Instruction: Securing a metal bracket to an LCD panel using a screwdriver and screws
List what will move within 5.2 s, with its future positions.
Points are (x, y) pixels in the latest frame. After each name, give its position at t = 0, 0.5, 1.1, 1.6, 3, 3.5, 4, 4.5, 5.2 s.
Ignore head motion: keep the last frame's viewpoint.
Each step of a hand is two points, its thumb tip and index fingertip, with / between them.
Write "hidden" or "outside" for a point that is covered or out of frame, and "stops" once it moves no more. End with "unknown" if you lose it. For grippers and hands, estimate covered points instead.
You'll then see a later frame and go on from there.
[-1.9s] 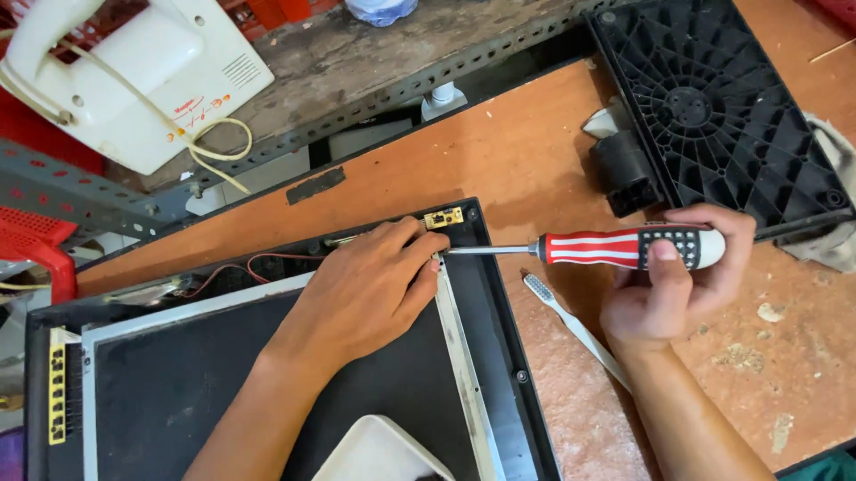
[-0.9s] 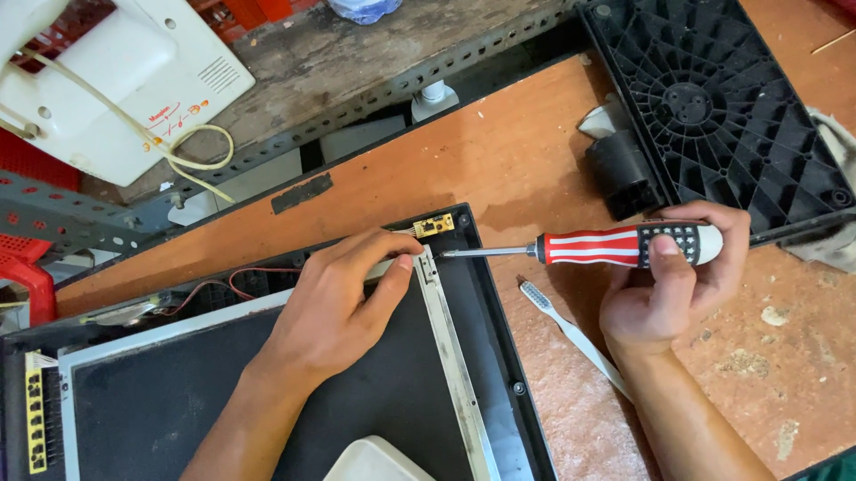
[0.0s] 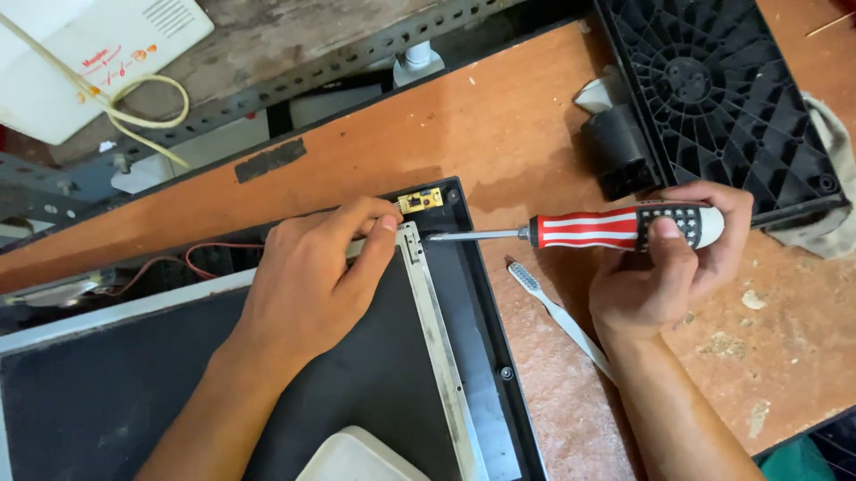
left hand: (386, 224)/(393, 223) (393, 231)/(398, 236) (406, 244)/(422, 223) (405, 247)/(420, 223) (405, 255)/(418, 226) (406, 252)/(416, 234) (409, 254)/(417, 234) (412, 251)/(415, 227) (409, 247)/(411, 239)

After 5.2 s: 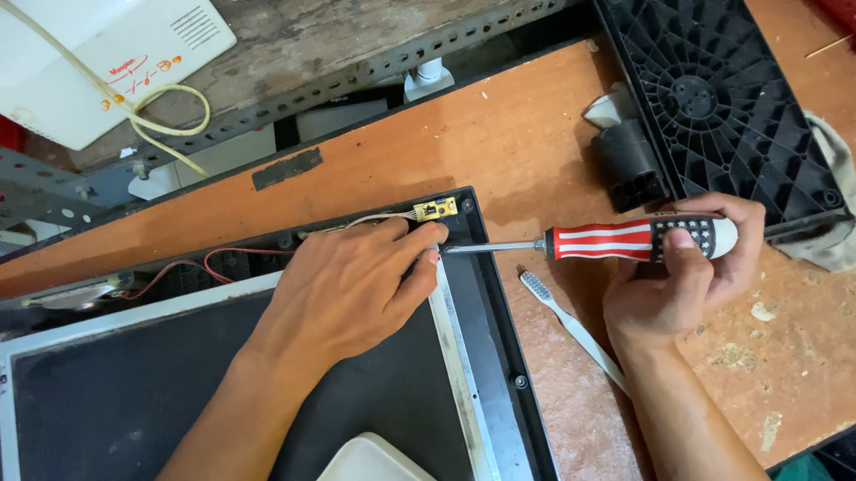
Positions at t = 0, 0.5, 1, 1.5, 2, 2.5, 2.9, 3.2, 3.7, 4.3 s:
stars-and-stripes screwdriver: (609, 240) (606, 241) (606, 247) (607, 253) (607, 259) (600, 264) (590, 270) (592, 275) (600, 287) (645, 271)
left hand: (427, 254)/(427, 246) (427, 253)/(429, 240) (429, 252)/(437, 231) (423, 252)/(429, 238) (415, 262)/(435, 256) (419, 256)/(436, 247) (424, 256)/(437, 245) (431, 262)/(441, 245) (441, 275)/(442, 234) (437, 255)/(436, 241)
right hand: (684, 233)/(683, 216) (680, 235)/(683, 218) (679, 244)/(681, 223) (680, 250)/(682, 229) (680, 257)/(684, 231) (671, 270)/(683, 236) (649, 287)/(678, 247) (650, 293)/(682, 254) (667, 311)/(699, 270) (740, 293)/(761, 252)

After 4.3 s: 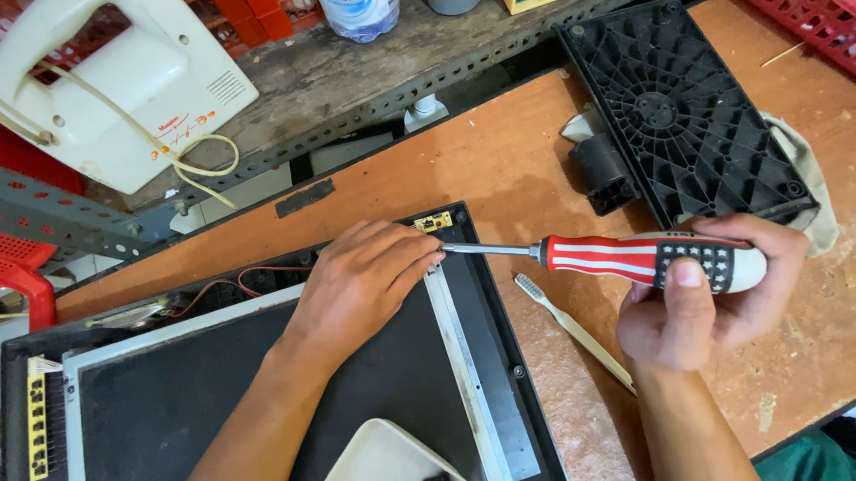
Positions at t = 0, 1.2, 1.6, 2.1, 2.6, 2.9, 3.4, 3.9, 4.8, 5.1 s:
stars-and-stripes screwdriver: (615, 258) (598, 235) (539, 208) (525, 227) (505, 233) (476, 242) (444, 218) (428, 208) (441, 201) (464, 193)
left hand: (438, 259)/(436, 247) (438, 241)/(433, 247) (418, 260)/(439, 240) (419, 256)/(437, 240) (420, 258)/(438, 240) (425, 262)/(445, 233) (433, 254)/(424, 258) (423, 254)/(419, 252) (431, 255)/(427, 251) (436, 257)/(431, 246)
right hand: (690, 267)/(712, 234) (644, 257)/(692, 184) (535, 236)/(585, 137) (525, 264)/(568, 170) (493, 270)/(538, 178) (478, 282)/(480, 185) (418, 254)/(413, 181) (412, 224)/(383, 169) (397, 234)/(433, 167) (393, 236)/(429, 161)

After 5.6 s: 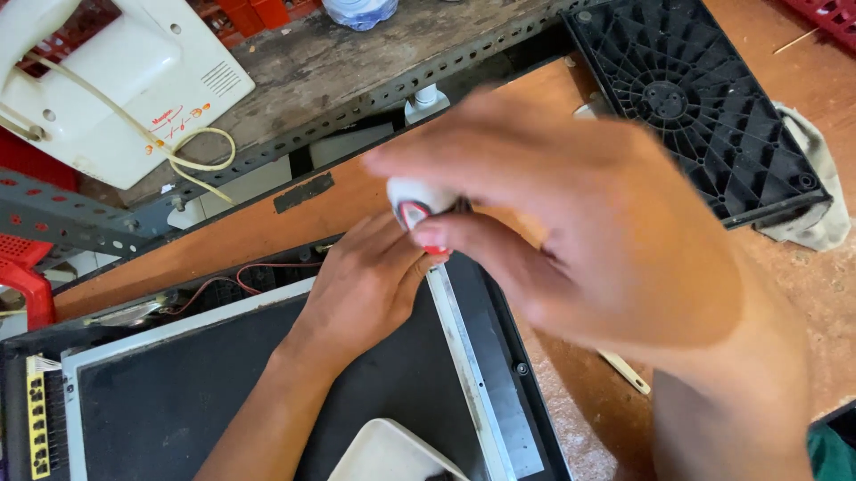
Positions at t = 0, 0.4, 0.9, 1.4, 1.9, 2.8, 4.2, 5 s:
stars-and-stripes screwdriver: (425, 214) (463, 196) (427, 210) (444, 193) (413, 221) (432, 240) (428, 234) (398, 241)
left hand: (439, 252)/(435, 240) (452, 264)/(440, 231) (433, 253)/(431, 239) (433, 258)/(421, 233) (436, 253)/(426, 248) (427, 255)/(424, 254) (415, 266)/(419, 262) (405, 264)/(405, 270)
right hand: (410, 220)/(400, 191) (396, 227)/(448, 179) (406, 233)/(369, 172) (368, 236)/(419, 172) (388, 242)/(370, 176) (428, 258)/(381, 203) (390, 265)/(409, 215) (409, 264)/(379, 215)

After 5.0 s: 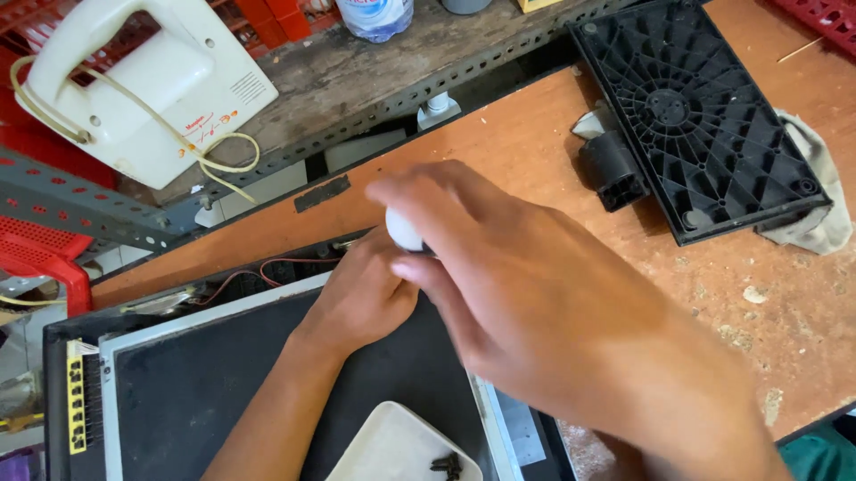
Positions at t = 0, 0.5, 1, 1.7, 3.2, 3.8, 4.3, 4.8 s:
stars-and-stripes screwdriver: (408, 231) (611, 136) (672, 253) (715, 337) outside outside outside outside
white plastic tray with screws: (400, 458) (400, 458) (400, 458) (400, 458) outside outside stops
left hand: (414, 259)/(413, 265) (417, 238)/(451, 229) (391, 226)/(402, 212) (452, 255)/(406, 265) outside outside outside outside
right hand: (417, 252)/(391, 208) (627, 130)/(590, 161) unknown

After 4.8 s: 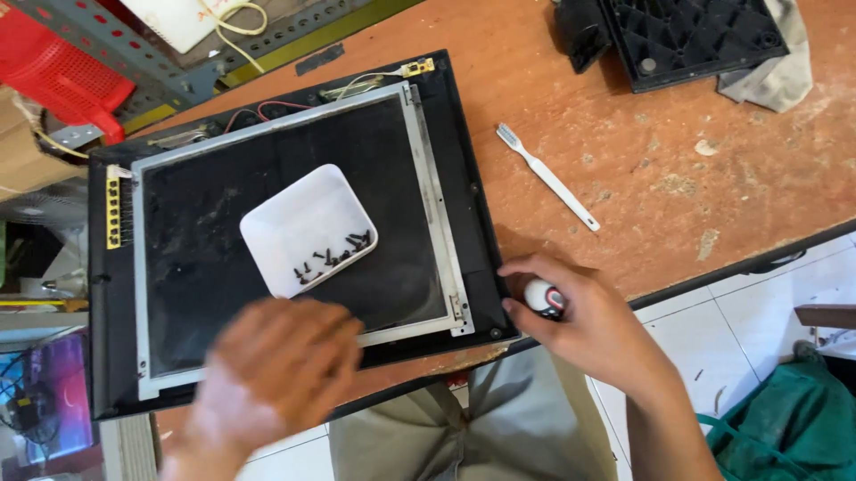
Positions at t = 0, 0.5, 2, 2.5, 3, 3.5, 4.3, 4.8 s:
stars-and-stripes screwdriver: (544, 299) (508, 295) (515, 285) (514, 281) (513, 281) (513, 283) (509, 291) (518, 308)
left hand: (367, 345)/(364, 327) (443, 336)/(455, 300) (438, 346)/(446, 318) (431, 340)/(436, 322) (425, 333)/(434, 323) (427, 341)/(437, 322) (449, 328)/(438, 324) (461, 386)/(448, 350)
right hand: (508, 308)/(498, 279) (469, 310)/(484, 279) (490, 295)/(489, 289) (491, 293)/(487, 284) (490, 292)/(487, 282) (490, 292)/(487, 284) (488, 303)/(484, 283) (492, 318)/(482, 288)

